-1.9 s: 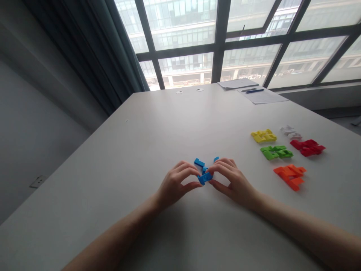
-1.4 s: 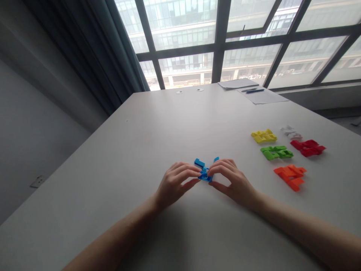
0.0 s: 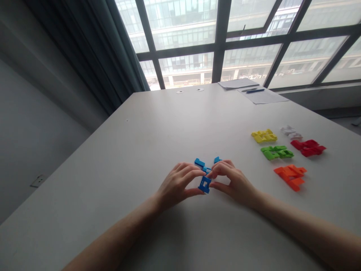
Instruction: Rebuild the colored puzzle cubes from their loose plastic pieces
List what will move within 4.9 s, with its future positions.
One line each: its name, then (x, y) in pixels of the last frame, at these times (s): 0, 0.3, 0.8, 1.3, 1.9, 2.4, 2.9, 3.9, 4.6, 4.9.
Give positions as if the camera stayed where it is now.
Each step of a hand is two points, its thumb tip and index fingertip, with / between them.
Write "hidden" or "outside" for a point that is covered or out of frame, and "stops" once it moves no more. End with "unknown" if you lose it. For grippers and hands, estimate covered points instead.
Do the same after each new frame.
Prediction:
blue square puzzle assembly with hole: (205, 184) (203, 182) (199, 180) (196, 175) (197, 175) (197, 174) (195, 174) (195, 178) stops
flat blue puzzle piece: (200, 163) (200, 163) (200, 163) (200, 163) (200, 163) (200, 163) (200, 163) (194, 169) (192, 165) (192, 164)
left hand: (205, 192)/(205, 177) (203, 189)/(202, 177) (200, 185)/(197, 178) (198, 182)/(192, 173) (198, 182)/(193, 172) (198, 181)/(194, 172) (195, 178)/(194, 166) (191, 169)/(194, 167) (191, 167)/(191, 162) (191, 167)/(190, 163)
right hand: (209, 184)/(212, 180) (210, 185)/(209, 178) (213, 176)/(212, 174) (212, 176)/(211, 170) (212, 176)/(211, 170) (211, 176)/(212, 170) (214, 176)/(211, 170) (223, 164)/(216, 160) (224, 162)/(217, 160) (222, 165)/(215, 162)

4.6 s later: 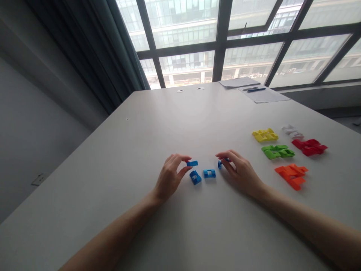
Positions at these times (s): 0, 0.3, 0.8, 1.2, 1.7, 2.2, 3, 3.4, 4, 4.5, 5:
flat blue puzzle piece: (192, 163) (192, 163) (192, 163) (193, 164) (193, 163) (193, 164) (191, 164) (192, 164) (192, 164) (194, 164) (200, 171)
bunch of blue puzzle pieces: (222, 163) (220, 163) (217, 164) (217, 164) (215, 163) (216, 159) (223, 157) (320, 148) (321, 163) (324, 164) (324, 164)
left hand: (191, 166)/(191, 161) (191, 166)/(190, 162) (191, 166)/(190, 160) (192, 167)/(189, 159) (191, 168)/(189, 160) (192, 168)/(190, 159) (190, 167)/(193, 163) (191, 167)/(194, 164) (191, 167)/(194, 165) (191, 168)/(192, 164) (196, 175)/(192, 169)
right hand: (224, 161)/(217, 159) (222, 163)/(215, 161) (220, 165)/(215, 163) (220, 167)/(218, 158) (219, 165)/(218, 164) (219, 163)/(216, 162) (228, 158)/(226, 155) (322, 154)/(322, 146) (327, 168)/(323, 159) (263, 160)/(256, 158) (212, 171)/(209, 165)

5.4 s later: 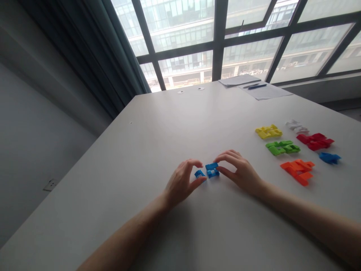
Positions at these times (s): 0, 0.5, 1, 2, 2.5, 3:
blue square puzzle assembly with hole: (200, 175) (200, 175) (201, 169) (208, 177) stops
left hand: (206, 179)/(202, 168) (201, 180)/(202, 167) (202, 175)/(200, 164) (207, 183)/(207, 181) (208, 181)/(207, 178) (208, 183)/(203, 171)
right hand: (217, 168)/(216, 165) (220, 163)/(219, 161) (221, 162)/(218, 160) (214, 176)/(214, 173) stops

